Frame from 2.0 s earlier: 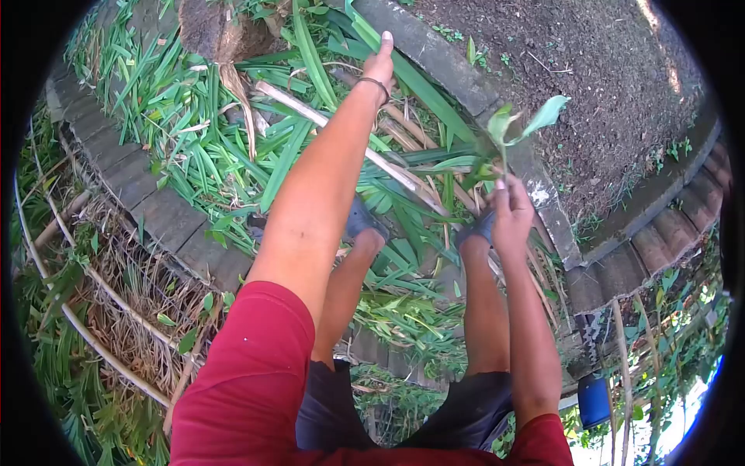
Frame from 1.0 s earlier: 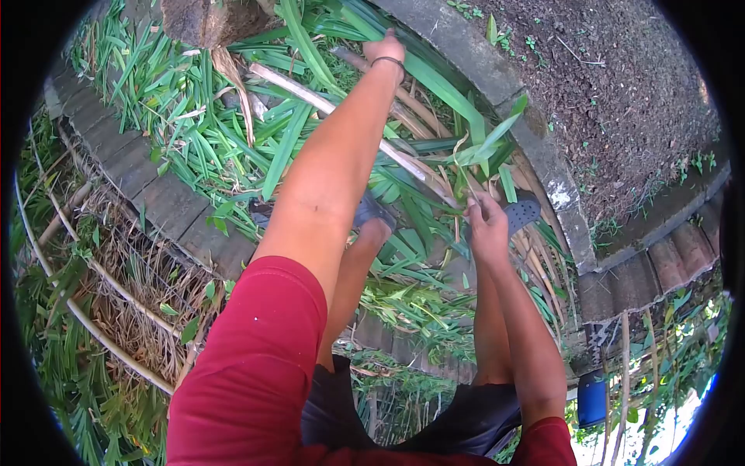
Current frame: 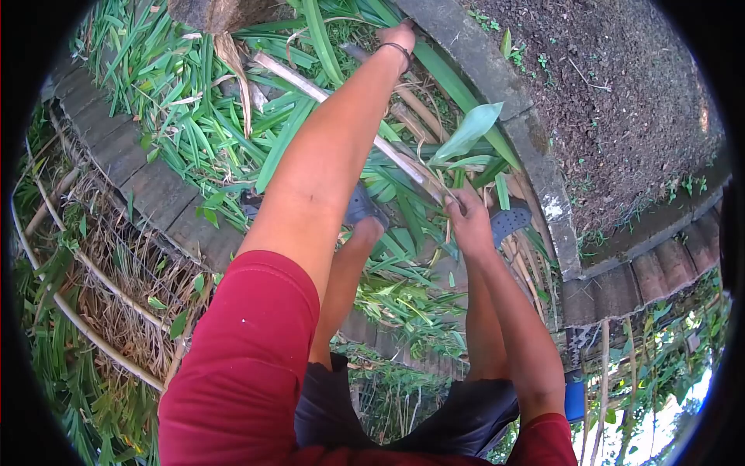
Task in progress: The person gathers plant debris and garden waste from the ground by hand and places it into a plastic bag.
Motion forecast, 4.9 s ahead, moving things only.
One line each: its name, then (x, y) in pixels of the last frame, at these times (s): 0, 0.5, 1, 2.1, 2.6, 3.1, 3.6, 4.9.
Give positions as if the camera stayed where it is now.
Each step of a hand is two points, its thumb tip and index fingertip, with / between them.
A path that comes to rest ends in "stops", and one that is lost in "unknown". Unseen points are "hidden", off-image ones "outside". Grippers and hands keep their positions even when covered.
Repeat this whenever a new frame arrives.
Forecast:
broad-leaf sprig: (463, 137) (449, 144) (457, 134) (332, 106) (186, 125) stops
bunch of long green leaves: (442, 76) (383, 70) (430, 67) (193, 144) (211, 151) stops
long light-green leaf blade: (320, 41) (320, 41) (320, 41) (320, 41) (320, 41) (320, 41) (334, 38) (238, 196)
long dark-green leaf blade: hidden hidden hidden (399, 32) (399, 32) (399, 32) (348, 29) hidden
left hand: (412, 20)/(399, 23) (376, 33)/(373, 39) (424, 29)/(395, 33) (187, 161)/(187, 156) (312, 249)/(313, 221) (442, 325)/(445, 302) (455, 326)/(464, 305) (436, 337)/(458, 322)
right hand: (450, 200)/(448, 195) (464, 196)/(462, 191) (462, 189)/(460, 186) (314, 181)/(316, 170) (397, 95)/(427, 77) (419, 70)/(433, 60) (296, 59)/(338, 42) (290, 74)/(301, 55)

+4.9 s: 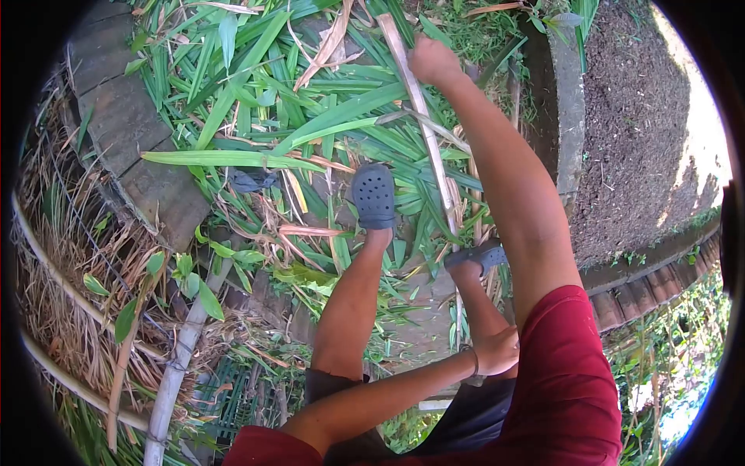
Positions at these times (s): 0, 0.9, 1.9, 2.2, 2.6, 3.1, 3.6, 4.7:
left hand: (528, 350)/(533, 339) (539, 359)/(548, 337) (533, 352)/(540, 330) (510, 377)/(516, 365) (494, 381)/(492, 367) (448, 393)/(445, 379) (421, 386)/(421, 374) (438, 387)/(443, 374)
right hand: (406, 53)/(421, 41) (352, 5)/outside (454, 178)/(464, 165) (469, 206)/(483, 192) (451, 244)/(464, 231) (436, 298)/(450, 289) (451, 277)/(463, 271) (507, 215)/(521, 209)

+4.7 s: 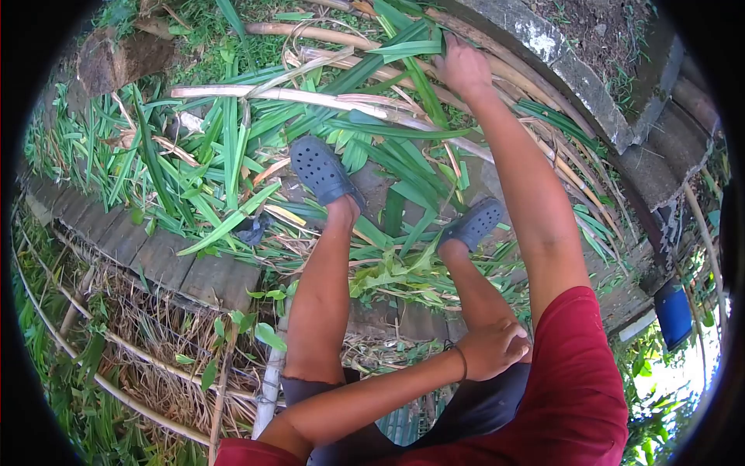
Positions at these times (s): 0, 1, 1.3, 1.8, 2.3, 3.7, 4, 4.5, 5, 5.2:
handful of cut green leaves: (407, 52) (371, 113) (392, 53) (371, 55) (411, 72) hidden hidden hidden hidden hidden
short dark-green leaf piece: hidden hidden hidden hidden hidden (337, 88) (337, 84) (158, 270) hidden hidden
narrow bright-green leaf: hidden hidden hidden hidden hidden (302, 76) (302, 76) (302, 76) (407, 48) (352, 77)
left hand: (514, 352)/(520, 326) (526, 336)/(526, 326) (527, 342)/(533, 336) (514, 351)/(512, 351) (528, 343)/(530, 322) (525, 335)/(544, 315) (528, 322)/(535, 321) (524, 330)/(535, 314) (527, 321)/(536, 296) (527, 325)/(536, 307)
right hand: (438, 53)/(448, 30) (371, 117)/(368, 99) (394, 84)/(430, 60) (375, 87)/(395, 65) (399, 76)/(405, 61) (375, 102)/(378, 93) (375, 88)/(376, 86) (196, 294)/(182, 245) (420, 75)/(438, 63) (378, 82)/(383, 79)

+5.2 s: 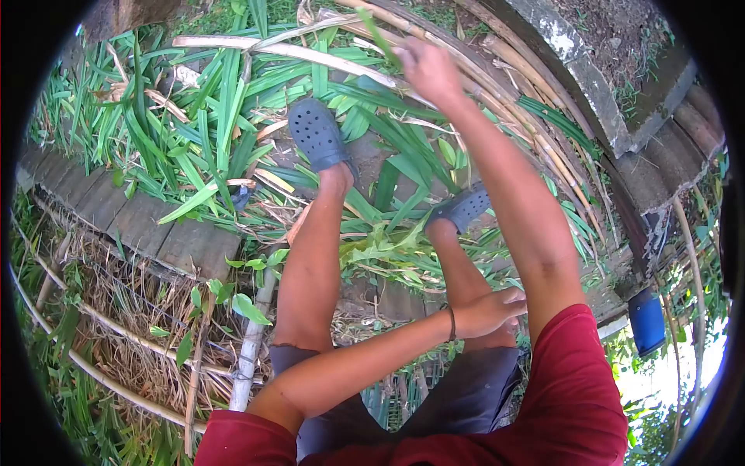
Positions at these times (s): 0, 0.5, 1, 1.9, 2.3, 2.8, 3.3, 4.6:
narrow bright-green leaf: (378, 37) (428, 57) (401, 28) (175, 165) stops
flat dry stalk piece: (305, 30) (305, 30) (305, 30) (305, 30) (305, 30) (305, 30) (305, 30) (226, 101)
left hand: (525, 306)/(531, 289) (517, 309)/(518, 300) (519, 301)/(527, 296) (537, 291)/(540, 298) (542, 297)/(546, 299) (527, 297)/(541, 294) (523, 313)/(539, 306) (387, 168)/(395, 155)
right hand: (398, 49)/(402, 48) (353, 67)/(383, 42) (422, 52)/(426, 51) outside outside outside (254, 20)/(264, 15) (243, 84)/(242, 83)

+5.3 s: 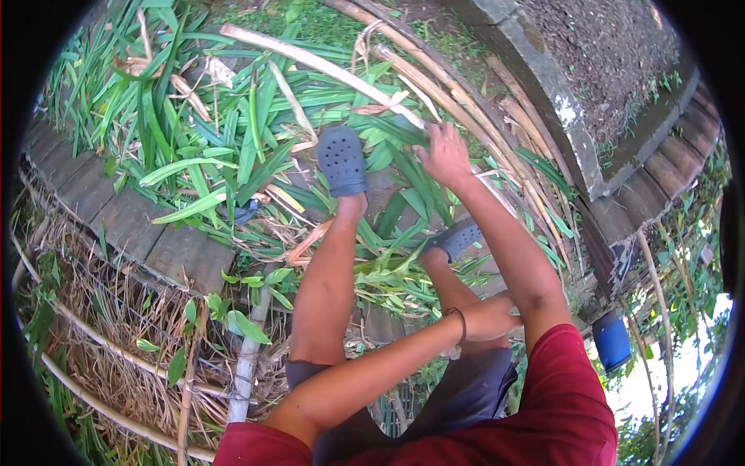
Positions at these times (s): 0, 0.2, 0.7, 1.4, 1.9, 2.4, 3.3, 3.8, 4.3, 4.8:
long pale bamboo slat: (402, 111) (402, 111) (402, 111) (471, 152) (467, 153) (504, 106) (479, 80) (493, 111) (486, 128) (486, 128)
thin curled dry leaf strip: (452, 169) (452, 169) (452, 169) (496, 188) (496, 204) (548, 117) (537, 105) (538, 111) (541, 134) (541, 134)
left hand: (525, 319)/(527, 311) (517, 320)/(515, 316) (524, 295)/(522, 298) (534, 291)/(529, 294) (532, 285)/(528, 287) (530, 288)/(526, 291) (531, 292)/(528, 295) (531, 291)/(530, 296) (534, 293)/(530, 298) (525, 290)/(529, 297)
right hand: (418, 148)/(432, 126) (474, 183)/(488, 170) (496, 203)/(507, 193) (521, 202)/(529, 193) (532, 222)/(537, 211) (560, 166)/(556, 163) (566, 198)/(568, 188) (543, 188)/(559, 187) (550, 151)/(550, 149) (444, 156)/(435, 154)

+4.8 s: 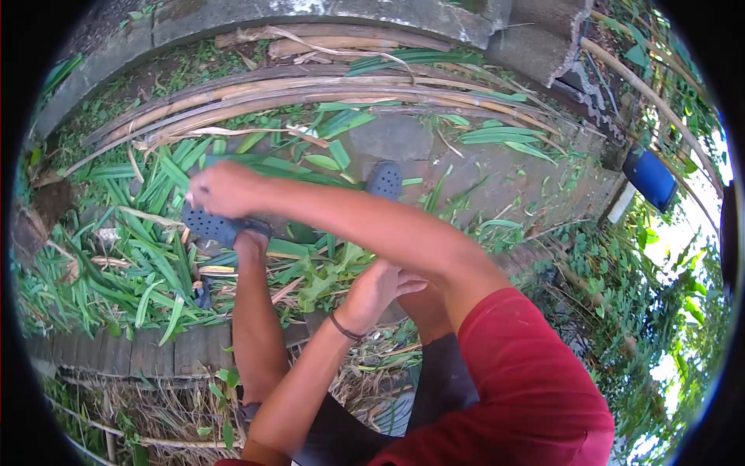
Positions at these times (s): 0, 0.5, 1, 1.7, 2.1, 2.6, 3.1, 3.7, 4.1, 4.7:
thin curled dry leaf strip: (332, 49) (332, 49) (134, 251) (152, 218) stops
dark-green ribbed leaf: (413, 58) (413, 58) (413, 58) (413, 58) (413, 58) (413, 58) (413, 58) (413, 58) (422, 61) (309, 173)
left hand: (393, 254)/(423, 250) (397, 251)/(423, 251) (406, 262)/(429, 262) (408, 253)/(431, 255) (412, 253)/(434, 257) (410, 253)/(433, 257) (409, 253)/(432, 255) (410, 255)/(434, 258) (410, 246)/(432, 249) (424, 246)/(441, 250)
right hand: (194, 201)/(197, 200) (367, 64)/(390, 44) (200, 274)/(201, 264) (362, 119)/(369, 97) (362, 120)/(361, 102) (359, 127)/(348, 104) (350, 129)/(349, 122) (363, 112)/(371, 91) (398, 62)/(395, 55) (308, 186)/(297, 190)

